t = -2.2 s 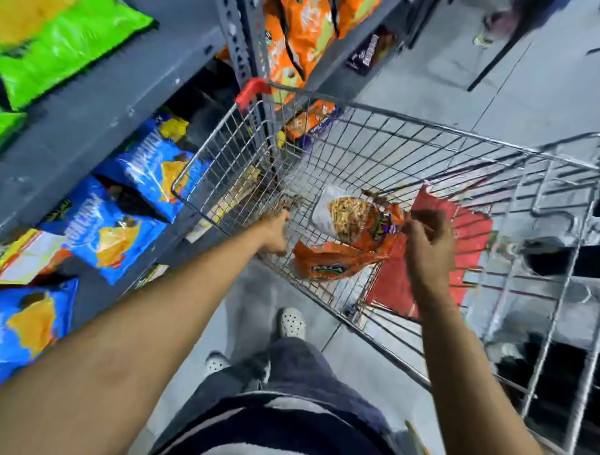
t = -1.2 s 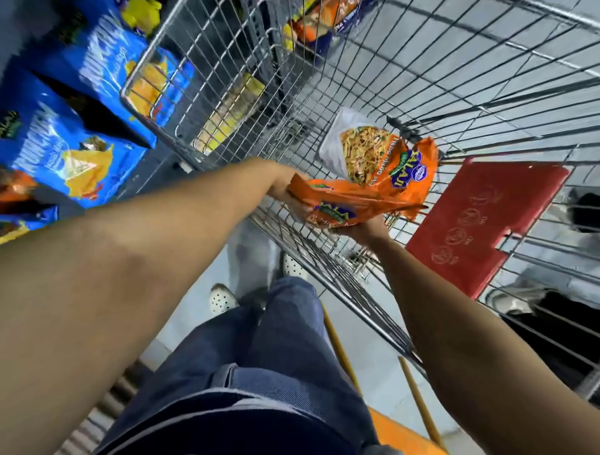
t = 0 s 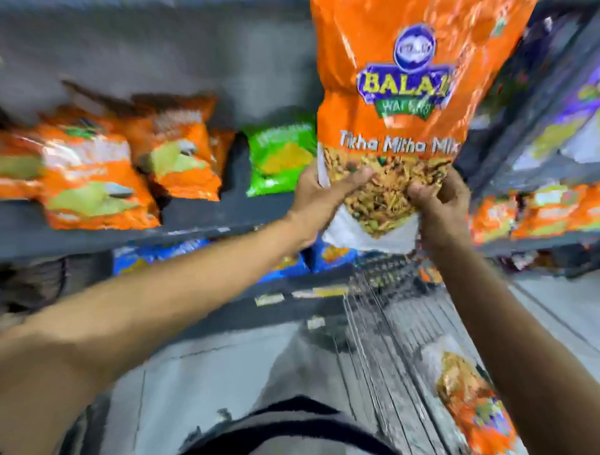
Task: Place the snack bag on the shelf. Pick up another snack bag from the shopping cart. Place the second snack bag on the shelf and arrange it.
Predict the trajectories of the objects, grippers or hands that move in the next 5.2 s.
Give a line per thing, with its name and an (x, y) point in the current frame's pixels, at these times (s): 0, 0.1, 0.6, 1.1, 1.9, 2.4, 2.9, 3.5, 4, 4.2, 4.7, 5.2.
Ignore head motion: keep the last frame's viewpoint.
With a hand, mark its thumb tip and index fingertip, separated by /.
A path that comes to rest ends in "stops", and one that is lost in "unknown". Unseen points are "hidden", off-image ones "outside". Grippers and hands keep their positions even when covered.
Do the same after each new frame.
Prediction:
orange Balaji Tikha Mitha Mix snack bag: (403, 111) (368, 65) hidden outside outside outside stops
orange Balaji Tikha Mitha Mix snack bag: (469, 399) (469, 399) (469, 399) (469, 399) (469, 399) (469, 399) (469, 399) (469, 399) (472, 395) (451, 383) (450, 313) (460, 143)
left hand: (381, 180)/(357, 164) (339, 140)/(326, 129) outside outside outside outside (396, 244)/(389, 219) (460, 366)/(451, 343) (461, 378)/(462, 354) (435, 373)/(436, 355) (431, 329)/(424, 310) (438, 168)/(423, 139)
right hand: (411, 180)/(413, 165) (383, 152)/(384, 134) outside outside outside outside (412, 272)/(434, 266) (464, 387)/(446, 408) (448, 386)/(439, 392) (436, 383)/(428, 387) (438, 332)/(440, 323) (419, 187)/(438, 158)

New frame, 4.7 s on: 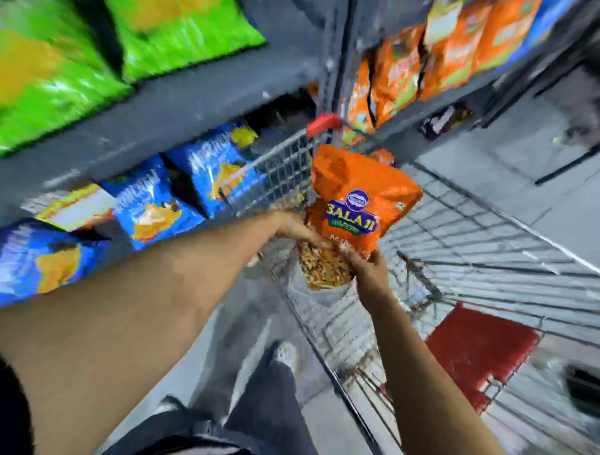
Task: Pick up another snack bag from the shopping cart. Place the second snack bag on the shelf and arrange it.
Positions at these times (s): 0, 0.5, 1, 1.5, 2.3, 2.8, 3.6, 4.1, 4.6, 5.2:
orange Balaji Tikha Mitha Mix snack bag: (347, 223) outside hidden hidden hidden hidden hidden hidden hidden hidden
left hand: (331, 248)/(328, 226) outside unknown
right hand: (336, 251)/(341, 238) (131, 49)/outside unknown

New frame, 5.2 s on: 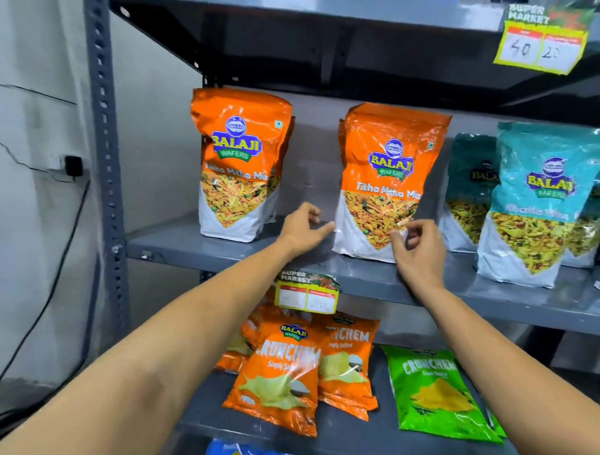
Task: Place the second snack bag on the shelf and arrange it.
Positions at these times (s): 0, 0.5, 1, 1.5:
left hand: (333, 225)/(318, 217) (188, 138)/(189, 158) (227, 120)/(227, 138) (216, 160)/(227, 171)
right hand: (393, 231)/(406, 230) (279, 156)/(282, 176) (248, 138)/(252, 161) (249, 168)/(256, 191)

